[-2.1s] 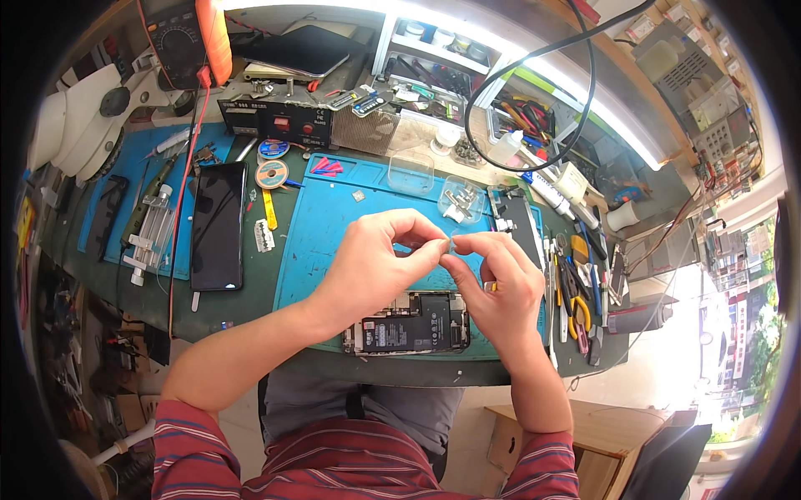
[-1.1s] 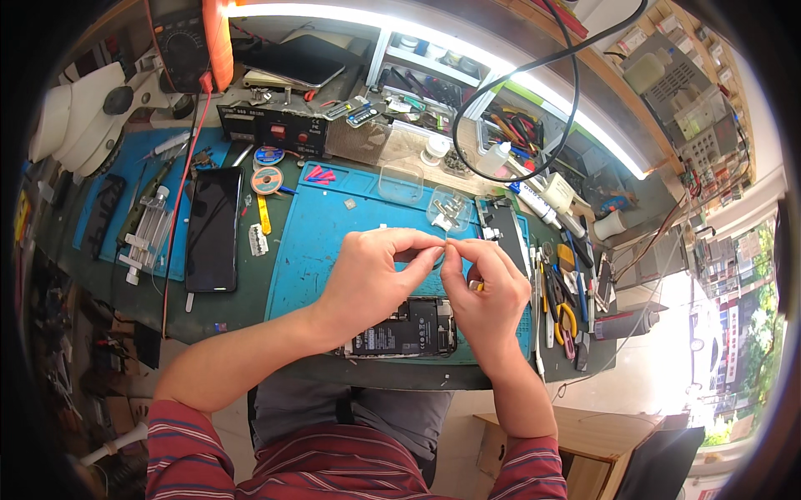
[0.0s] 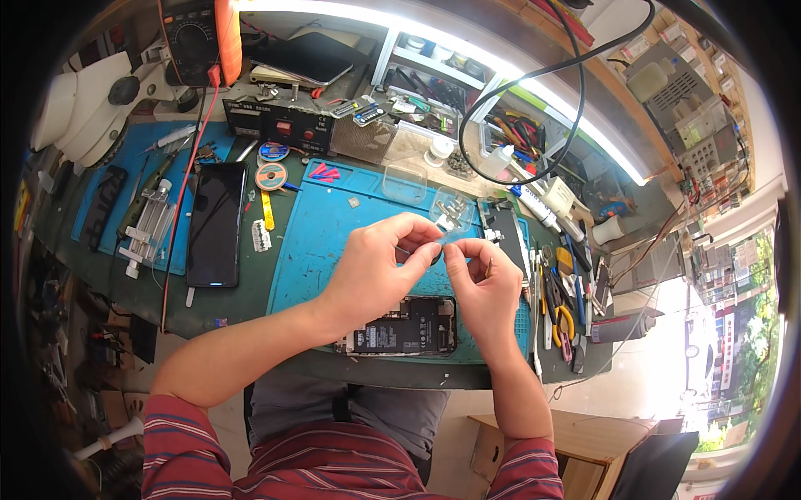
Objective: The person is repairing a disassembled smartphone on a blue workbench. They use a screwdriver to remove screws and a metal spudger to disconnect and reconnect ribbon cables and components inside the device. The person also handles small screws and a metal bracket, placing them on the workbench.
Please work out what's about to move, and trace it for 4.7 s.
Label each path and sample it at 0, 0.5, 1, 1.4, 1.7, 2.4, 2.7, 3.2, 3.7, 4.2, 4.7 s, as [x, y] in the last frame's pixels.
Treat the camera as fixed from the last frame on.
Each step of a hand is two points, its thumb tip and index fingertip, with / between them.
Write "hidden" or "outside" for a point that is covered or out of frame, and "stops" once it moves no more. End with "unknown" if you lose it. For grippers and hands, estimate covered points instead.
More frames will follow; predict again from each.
front camera module with flex cables: [431, 256] [430, 263] [419, 251] [426, 249] [427, 244] [438, 248] [458, 251] [516, 288] [526, 303] [426, 300] [333, 322]
small clear plastic bag: [443, 244] [435, 263] [436, 259] [431, 253] [425, 248] [429, 245] [414, 230] [514, 306] [539, 312] stops
metal tweezers with yellow grip: [488, 269] [491, 266] [495, 268] [507, 270] [495, 275] [507, 262] [527, 264] [619, 320] [592, 321] [497, 307] [481, 312]
left hand: [434, 248]/[435, 235] [438, 268]/[439, 236] [423, 259]/[424, 224] [429, 233]/[426, 242] [426, 223]/[429, 236] [424, 227]/[432, 232] [411, 220]/[416, 214] [508, 300]/[514, 280] [526, 280]/[525, 282] [418, 329]/[429, 274] [325, 346]/[334, 301]
right hand: [441, 254]/[452, 254] [454, 265]/[460, 269] [461, 265]/[473, 264] [467, 254]/[476, 249] [457, 260]/[452, 253] [462, 257]/[465, 259] [489, 257]/[487, 261] [594, 304]/[590, 308] [560, 311]/[557, 314] [459, 301]/[459, 303] [440, 304]/[437, 299]

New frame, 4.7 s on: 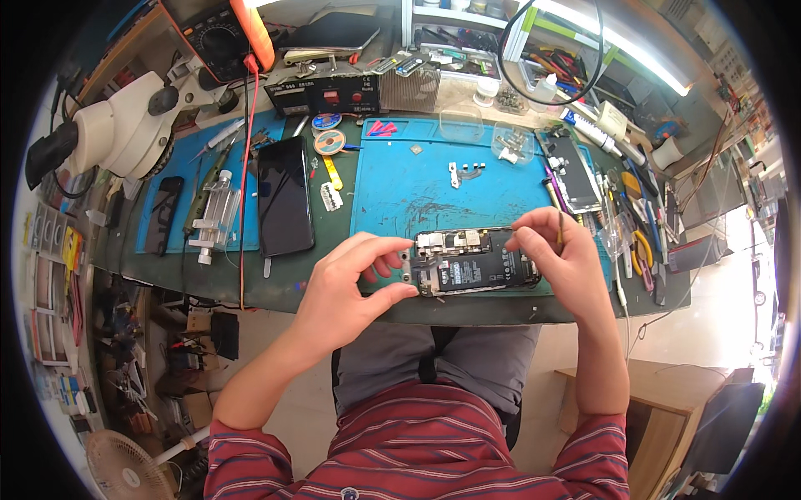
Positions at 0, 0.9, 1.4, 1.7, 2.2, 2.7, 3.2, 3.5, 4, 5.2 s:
metal tweezers with yellow grip: [559, 237] [518, 242] [493, 245] [466, 245] [463, 246] [463, 241] [465, 241] [462, 237] [456, 232] [468, 218]
right hand: [518, 234]/[514, 231] [546, 259]/[538, 257] [478, 253]/[474, 239] [454, 254]/[456, 244] [449, 254]/[458, 248] [452, 250]/[459, 243] [450, 252]/[460, 246] [450, 251]/[462, 241] [452, 248]/[463, 240] [459, 238]/[462, 231]

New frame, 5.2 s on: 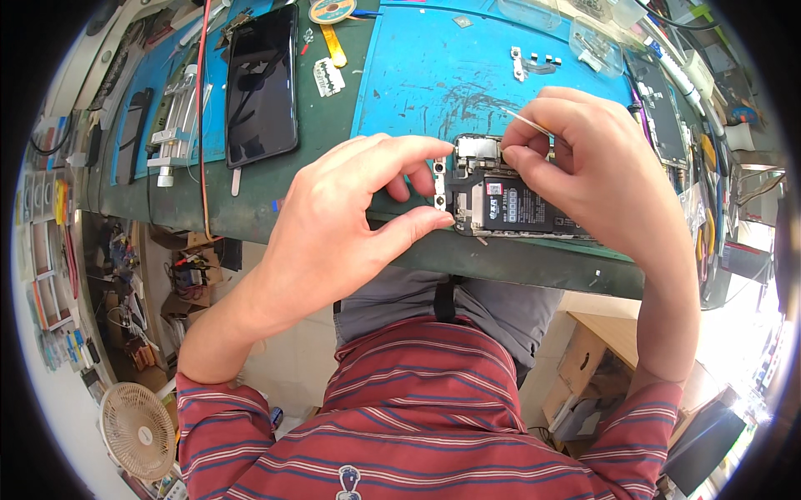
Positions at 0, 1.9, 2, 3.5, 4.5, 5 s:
metal tweezers with yellow grip: [536, 127] [501, 126] [501, 125] [497, 129] [501, 120] [529, 125]
left hand: [429, 220]/[448, 153] [436, 221]/[458, 164] [437, 222]/[459, 165] [436, 218]/[457, 153] stops
right hand: [518, 153]/[524, 143] [506, 167]/[521, 157] [506, 166]/[521, 157] [500, 169]/[511, 156] [506, 160]/[520, 150] [518, 157]/[523, 146]

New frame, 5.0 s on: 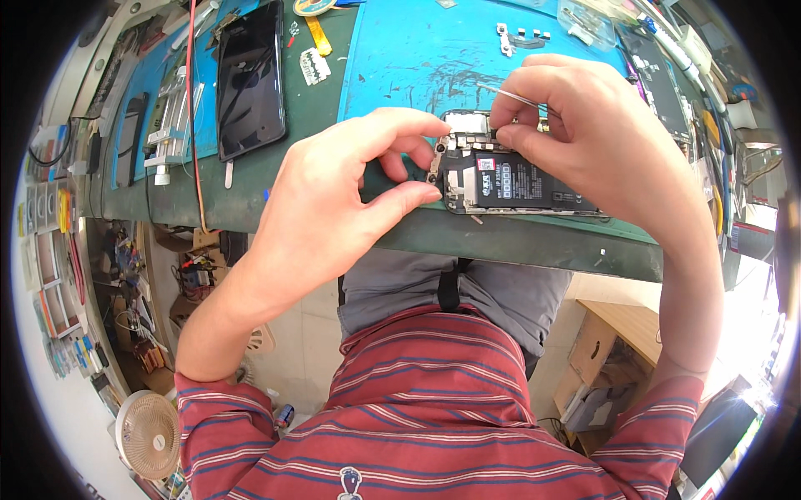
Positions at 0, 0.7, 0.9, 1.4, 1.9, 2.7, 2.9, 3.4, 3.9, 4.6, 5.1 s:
metal tweezers with yellow grip: [521, 99] [631, 207] [652, 239] [612, 257] [606, 248] [605, 246] [612, 251] [601, 184] [591, 185] [590, 162] [591, 158]
right hand: [512, 132]/[516, 120] [718, 207]/[710, 177] [659, 239]/[665, 221] [634, 262]/[615, 248] [633, 250]/[612, 239] [630, 247]/[612, 236] [639, 247]/[623, 241] [583, 190]/[577, 163] [574, 187]/[568, 169] [577, 151]/[556, 152] [579, 148]/[558, 152]

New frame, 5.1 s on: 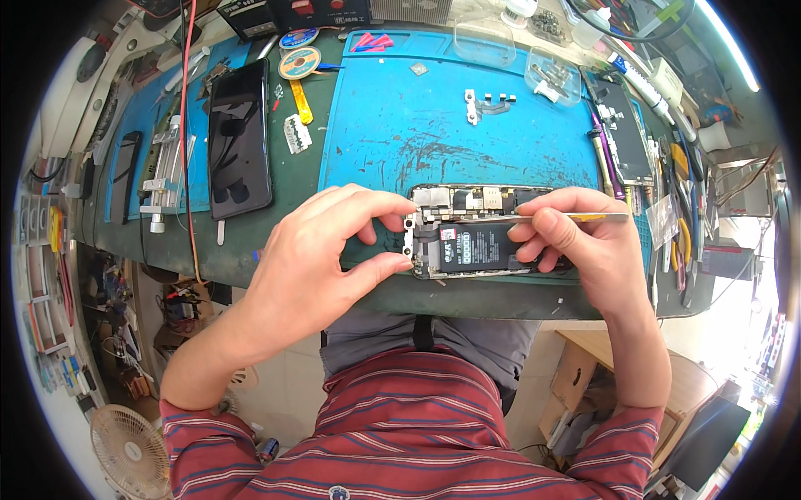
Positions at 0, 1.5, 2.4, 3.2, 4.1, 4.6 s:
metal tweezers with yellow grip: [547, 217] [544, 219] [553, 218] [489, 201] [494, 197] [491, 195]
right hand: [535, 210]/[517, 212] [531, 213]/[512, 213] [554, 202]/[535, 207] [475, 223]/[483, 212] [479, 224]/[493, 215] [482, 225]/[492, 215]

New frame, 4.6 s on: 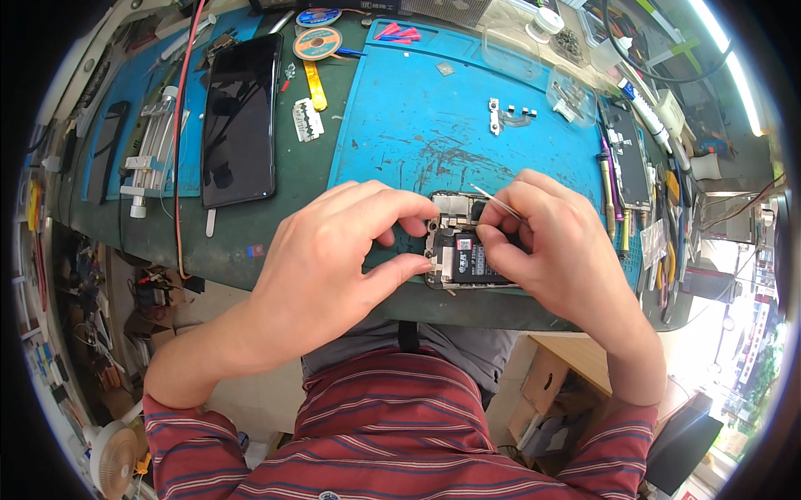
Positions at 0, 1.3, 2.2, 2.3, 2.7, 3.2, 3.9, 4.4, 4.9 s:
metal tweezers with yellow grip: [503, 206] [502, 206] [471, 185] [467, 184] [462, 183] [500, 172] [543, 339] [475, 334] [466, 329]
left hand: [410, 267]/[426, 216] [418, 267]/[431, 220] [417, 262]/[431, 217] [417, 262]/[431, 218] [417, 262]/[429, 216] [405, 251]/[425, 216] [400, 243]/[419, 215] [402, 238]/[421, 218] [407, 239]/[421, 216]
right hand: [492, 236]/[502, 226] [482, 227]/[490, 216] [482, 221]/[487, 210] [485, 221]/[492, 209] [484, 222]/[497, 212] [495, 188]/[509, 187] [501, 350]/[531, 317] [447, 326]/[459, 310] [447, 324]/[454, 308]

